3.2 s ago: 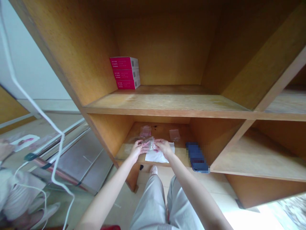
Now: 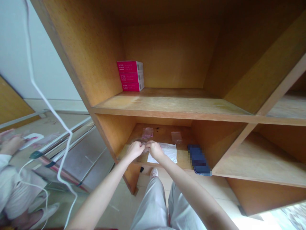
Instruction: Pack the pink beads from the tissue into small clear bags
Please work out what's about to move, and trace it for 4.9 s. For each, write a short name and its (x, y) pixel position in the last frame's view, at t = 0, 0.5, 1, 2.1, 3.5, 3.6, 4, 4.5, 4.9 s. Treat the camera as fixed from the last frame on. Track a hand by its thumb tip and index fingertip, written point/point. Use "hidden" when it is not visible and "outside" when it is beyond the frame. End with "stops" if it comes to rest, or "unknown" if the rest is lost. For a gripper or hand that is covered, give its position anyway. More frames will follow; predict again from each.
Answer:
small clear zip bag: (145, 147) (149, 146) (150, 145) (144, 142) (156, 148) stops
left hand: (143, 146)/(142, 150) (148, 144)/(147, 148) (153, 153)/(152, 140) (144, 139)/(146, 139) (157, 153)/(157, 147) (157, 153)/(158, 146) (158, 154)/(156, 147) (156, 155)/(157, 146) (155, 154)/(157, 146)
right hand: (150, 148)/(146, 150) (150, 148)/(149, 149) (154, 149)/(150, 148) (165, 138)/(162, 138) (164, 141)/(159, 141) stops

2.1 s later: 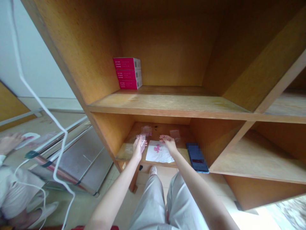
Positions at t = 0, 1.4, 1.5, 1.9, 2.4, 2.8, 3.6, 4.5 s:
small clear zip bag: (142, 141) (154, 146) (154, 146) (155, 146) (156, 146) (156, 146) (156, 146) (154, 139)
left hand: (141, 137)/(144, 138) (155, 152)/(155, 145) (156, 152)/(156, 145) (156, 152)/(154, 146) (154, 154)/(155, 145) (153, 153)/(155, 145) (152, 153)/(155, 144) (157, 144)/(154, 134)
right hand: (164, 137)/(160, 136) (162, 139)/(157, 140) (162, 140)/(157, 140) (161, 142)/(156, 141) (162, 141)/(156, 142) (162, 142)/(157, 141) (162, 142)/(157, 141) (160, 142)/(159, 143)

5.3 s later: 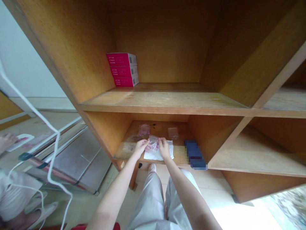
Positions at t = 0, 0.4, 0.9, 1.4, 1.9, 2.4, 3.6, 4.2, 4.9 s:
small clear zip bag: (153, 143) (153, 144) (150, 146) (150, 146) (150, 148) (151, 149) (150, 147) (149, 146) (154, 139)
left hand: (150, 140)/(151, 143) (149, 141)/(150, 143) (148, 142)/(150, 142) (149, 144)/(150, 143) (150, 145)/(151, 145) (152, 146)/(152, 146) (148, 143)/(151, 143) (145, 140)/(148, 141) (143, 141)/(146, 140)
right hand: (160, 139)/(159, 142) (161, 140)/(159, 142) (157, 142)/(155, 144) (155, 143)/(153, 144) (154, 144)/(152, 145) (153, 146)/(151, 146) (155, 143)/(153, 144) (155, 143)/(153, 143) (160, 141)/(157, 138)

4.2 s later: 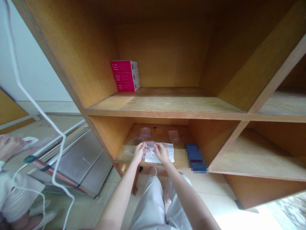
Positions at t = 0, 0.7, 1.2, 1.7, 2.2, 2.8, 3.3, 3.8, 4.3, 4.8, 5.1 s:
small clear zip bag: (150, 149) (155, 142) (167, 133) (170, 134) (173, 135) stops
left hand: (146, 143)/(148, 144) (144, 144)/(147, 143) (145, 144)/(147, 144) (146, 144)/(147, 144) (146, 144)/(148, 145) (146, 145)/(148, 145) (147, 145)/(148, 144) (146, 135)/(146, 132) (148, 135)/(147, 134) stops
right hand: (155, 146)/(153, 146) (161, 144)/(158, 141) (171, 134)/(171, 132) unknown

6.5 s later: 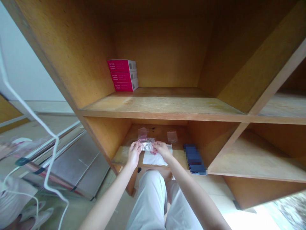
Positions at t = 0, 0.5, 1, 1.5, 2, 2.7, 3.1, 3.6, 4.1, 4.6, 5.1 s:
small clear zip bag: (147, 145) (143, 154) (141, 157) (141, 157) (141, 157) (140, 157) (140, 151) (143, 141) (146, 138) (149, 142) (147, 143)
left hand: (138, 142)/(139, 143) (141, 152)/(141, 153) (142, 154)/(141, 159) (141, 153)/(141, 158) (140, 153)/(141, 158) (139, 155)/(139, 159) (138, 150)/(136, 156) (143, 139)/(140, 145) (149, 141)/(150, 136) (154, 147)/(151, 135) (152, 146)/(151, 139)
right hand: (152, 144)/(152, 146) (144, 153)/(144, 155) (144, 156)/(143, 162) (143, 156)/(143, 160) (143, 156)/(141, 158) (143, 155)/(141, 158) (145, 149)/(145, 149) (146, 141)/(145, 142) (150, 142)/(150, 142) (151, 144)/(149, 144) (155, 143)/(151, 144)

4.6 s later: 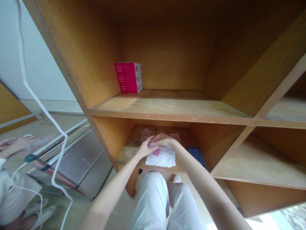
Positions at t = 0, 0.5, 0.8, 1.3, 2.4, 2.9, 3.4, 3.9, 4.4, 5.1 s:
small clear zip bag: (153, 142) (151, 144) (151, 147) (153, 148) (159, 148) (160, 148) (159, 147) (159, 147) (159, 145) (156, 143)
left hand: (157, 148)/(154, 136) (156, 147)/(155, 140) (156, 150)/(154, 143) (157, 153)/(156, 144) (160, 155)/(162, 147) (160, 155)/(161, 148) (160, 154)/(160, 148) (160, 153)/(159, 148) (159, 150)/(158, 147) (158, 149)/(158, 145)
right hand: (155, 145)/(153, 145) (158, 144)/(155, 145) (164, 137)/(161, 138) (166, 142)/(162, 140) unknown

